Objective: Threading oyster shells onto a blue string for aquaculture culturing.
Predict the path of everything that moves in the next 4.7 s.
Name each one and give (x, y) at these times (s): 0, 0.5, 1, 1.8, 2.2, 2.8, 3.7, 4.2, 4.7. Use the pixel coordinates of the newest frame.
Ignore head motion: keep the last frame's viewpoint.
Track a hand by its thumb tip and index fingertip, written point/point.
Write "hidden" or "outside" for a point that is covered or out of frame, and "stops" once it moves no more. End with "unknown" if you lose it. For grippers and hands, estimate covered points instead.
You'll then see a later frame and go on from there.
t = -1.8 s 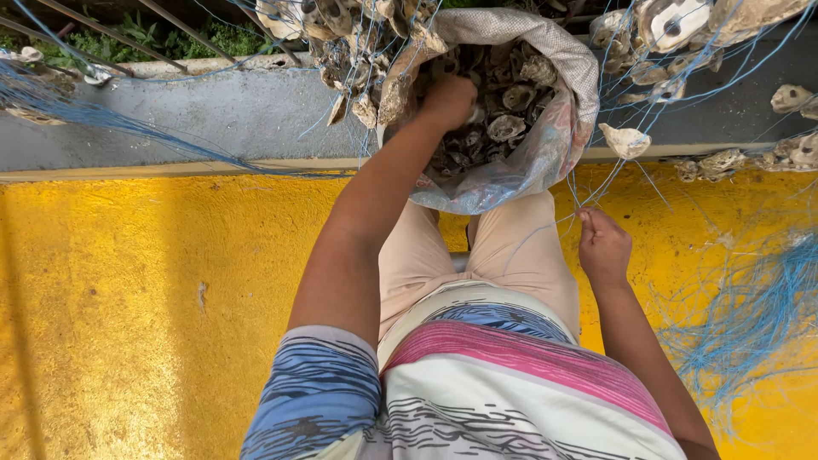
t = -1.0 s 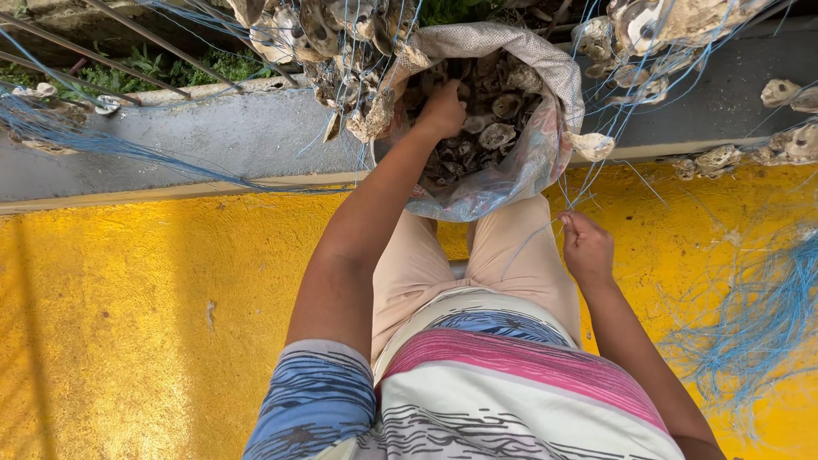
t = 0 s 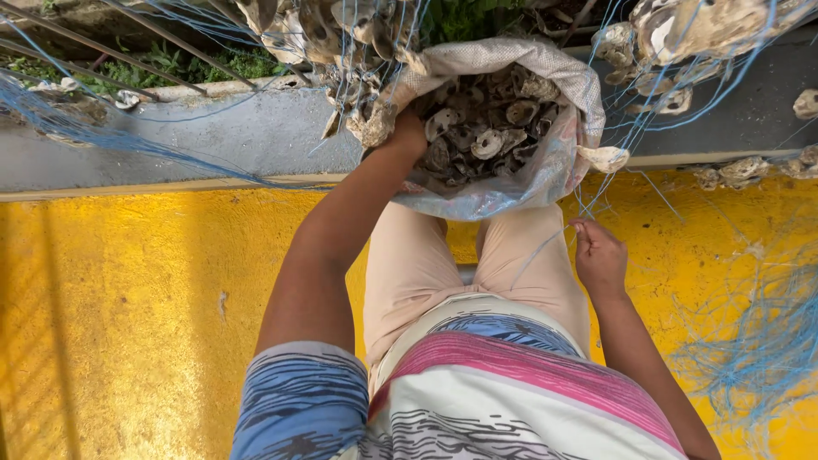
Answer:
white oyster shell: hidden hidden hidden (487, 121) (440, 131) (492, 170) (445, 161) (469, 182) (477, 169)
blue string strung with shells: (597, 194) (593, 195) (598, 190) (573, 187) (519, 168) (479, 124) (523, 104) (478, 86) (460, 95)
left hand: (418, 114)/(405, 90) (443, 119)/(442, 113) (444, 106)/(440, 103) (473, 128)/(481, 114) (414, 115)/(465, 109) (489, 186)/(494, 166) (445, 151)/(453, 132) (471, 172)/(480, 156) (481, 169)/(474, 157)
right hand: (576, 224)/(573, 223) (572, 224)/(568, 222) (574, 223)/(571, 220) (554, 224)/(550, 221) (520, 220)/(520, 217) (556, 200)/(552, 186) (529, 145)/(530, 138) (512, 152)/(511, 145) (481, 191)/(489, 148)

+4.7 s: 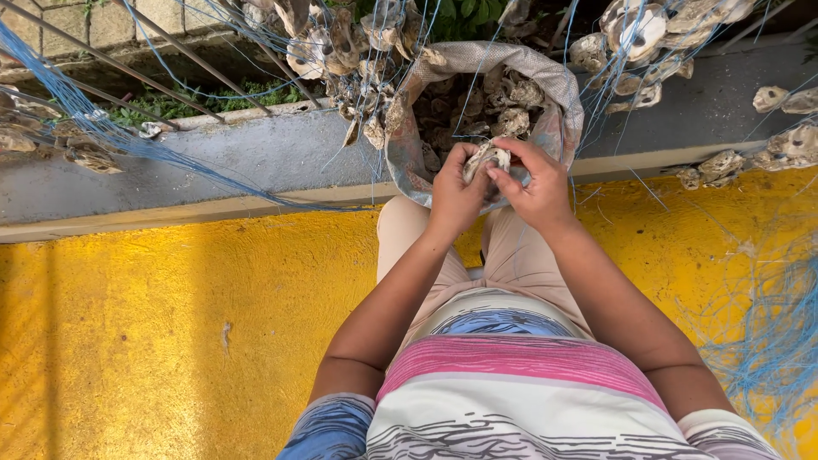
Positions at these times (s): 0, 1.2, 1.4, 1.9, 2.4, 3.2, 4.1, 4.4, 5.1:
white oyster shell: (487, 162) (495, 175) (484, 176) (480, 179) (476, 201) (488, 206) (487, 213) (481, 214) (489, 221)
blue string strung with shells: (470, 96) (461, 110) (452, 118) (491, 137) (522, 132) (529, 142) (537, 149) (510, 142) (528, 149)
left hand: (489, 164)/(483, 156) (503, 178)/(503, 169) (485, 172)/(483, 167) (482, 180)/(477, 160) (479, 184)/(485, 188) (495, 194)/(498, 193) (494, 202)/(494, 200) (489, 200)/(491, 198) (498, 206)/(501, 208)
right hand: (492, 178)/(498, 139) (506, 171)/(513, 167) (526, 183)/(529, 176) (559, 259)/(559, 259) (544, 159)/(550, 156) (528, 165)/(517, 162) (542, 179)/(537, 162) (580, 182)/(591, 147) (532, 160)/(534, 154)

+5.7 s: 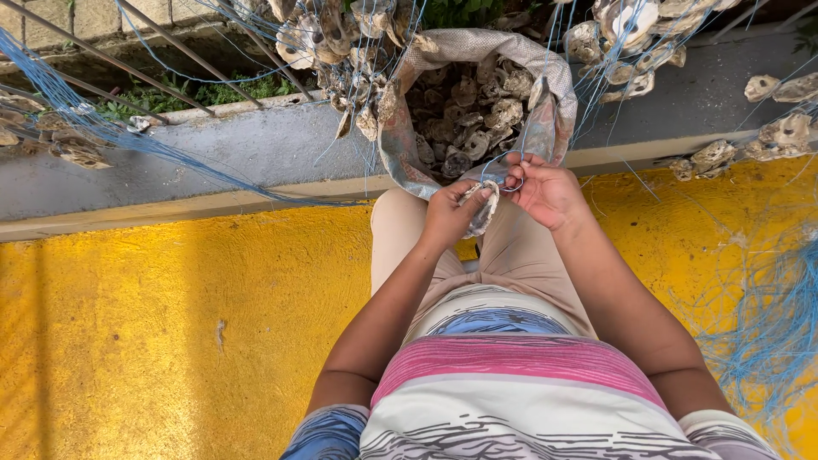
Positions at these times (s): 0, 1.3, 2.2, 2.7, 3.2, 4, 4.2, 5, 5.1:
white oyster shell: (481, 208) (460, 212) (463, 220) (472, 221) (474, 235) (473, 224) (471, 229) (453, 227) (458, 231)
blue string strung with shells: (524, 138) (477, 150) (478, 141) (485, 153) (485, 154) (483, 154) (490, 152) (449, 142) (456, 146)
left hand: (489, 192)/(490, 191) (466, 209)/(465, 197) (463, 203)/(465, 199) (474, 213)/(467, 199) (483, 214)/(482, 218) (473, 203)/(473, 196) (473, 208)/(478, 203) (453, 201)/(461, 197) (460, 200)/(467, 197)
right hand: (523, 162)/(513, 157) (473, 233)/(471, 228) (521, 182)/(524, 179) (485, 211)/(488, 219) (497, 170)/(498, 160) (522, 216)/(514, 212) (528, 192)/(521, 185) (564, 186)/(563, 178) (508, 205)/(505, 191)

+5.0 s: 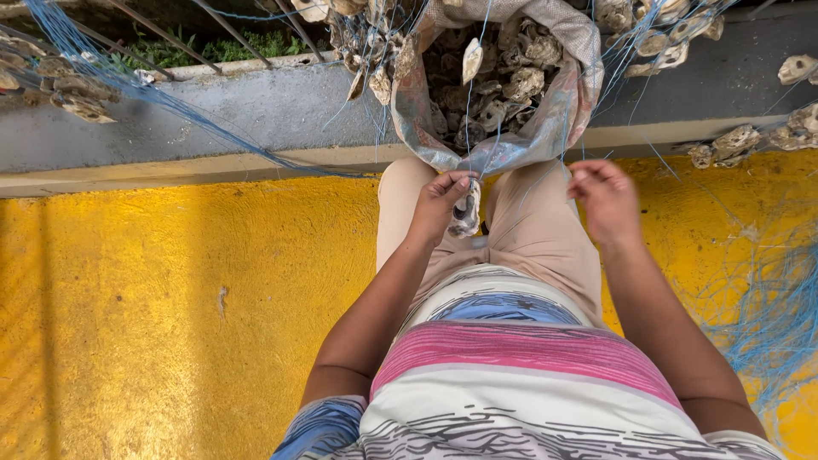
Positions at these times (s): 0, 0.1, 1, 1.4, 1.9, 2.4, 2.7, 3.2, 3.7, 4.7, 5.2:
white oyster shell: (465, 210) (470, 214) (478, 205) (479, 214) (478, 220) (479, 222) (482, 210) (469, 212) (472, 208) (464, 215) (479, 221)
blue string strung with shells: (468, 121) (474, 126) (507, 132) (498, 129) (499, 137) (502, 142) (513, 134) (502, 129) (501, 130) (488, 139) (517, 148)
left hand: (467, 183)/(475, 180) (474, 183)/(482, 180) (483, 188)/(481, 167) (483, 187)/(487, 177) (484, 193)/(489, 187) (486, 202)/(495, 192) (486, 189)/(496, 176) (475, 190)/(487, 177) (479, 187)/(488, 176) (471, 185)/(483, 179) (485, 198)/(496, 191)
right hand: (583, 175)/(583, 166) (523, 191)/(521, 177) (493, 186)/(498, 179) (504, 183)/(501, 178) (498, 193)/(492, 187) (500, 206)/(500, 215) (500, 199)/(493, 200) (500, 189)/(492, 194) (497, 188)/(493, 186) (509, 214)/(508, 215) (483, 243)/(474, 231)

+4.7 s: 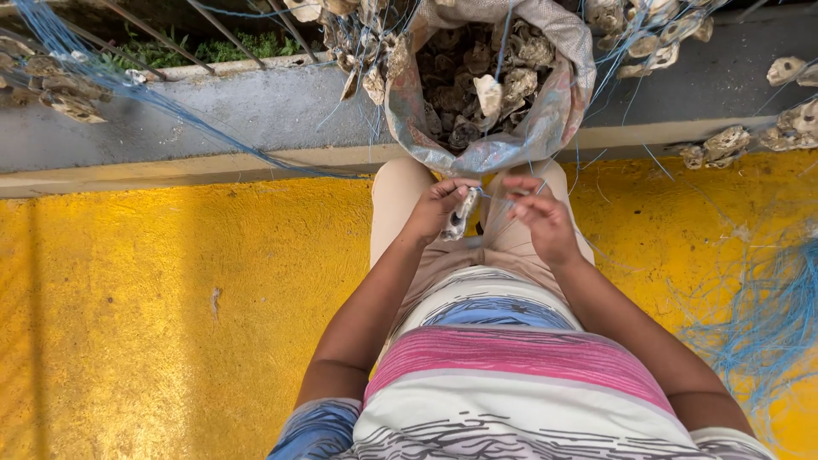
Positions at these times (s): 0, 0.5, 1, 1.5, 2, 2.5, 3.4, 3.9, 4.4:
white oyster shell: (459, 215) (475, 220) (479, 214) (476, 216) (357, 80) hidden hidden hidden hidden
blue string strung with shells: (483, 138) (512, 148) (513, 145) (500, 154) (388, 33) hidden hidden hidden hidden
left hand: (466, 184)/(478, 178) (480, 197)/(491, 191) (488, 202)/(494, 196) (484, 198)/(484, 198) (334, 161)/(336, 159) (399, 76)/(384, 46) (415, 150)/(401, 115) (416, 154)/(401, 122) (411, 156)/(398, 121)
right hand: (505, 214)/(504, 215) (478, 243)/(469, 231) (472, 240)/(466, 232) (468, 242)/(464, 233) (504, 190)/(475, 171) (521, 192)/(511, 160) (505, 90)/(497, 88) (475, 106)/(473, 106) (471, 72)/(474, 48)

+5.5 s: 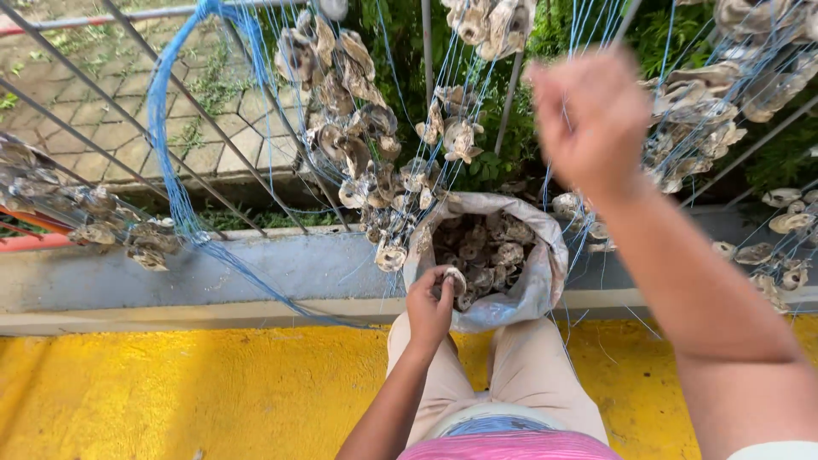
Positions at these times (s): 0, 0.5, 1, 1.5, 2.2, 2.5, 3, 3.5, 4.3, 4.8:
small pale oyster shell: (454, 280) (452, 275) (446, 279) (523, 298) (441, 254) (440, 250) (435, 263) (404, 305) (440, 285) (444, 289)
blue string: hidden hidden hidden (526, 167) (559, 301) (520, 276) (461, 238) (462, 295) (465, 284) (460, 290)
left hand: (448, 278)/(450, 270) (447, 273)/(448, 265) (441, 268)/(444, 263) (516, 290)/(518, 282) (436, 247)/(437, 242) (436, 244)/(435, 244) (421, 259)/(429, 256) (389, 290)/(396, 285) (444, 282)/(455, 263) (463, 282)/(462, 273)

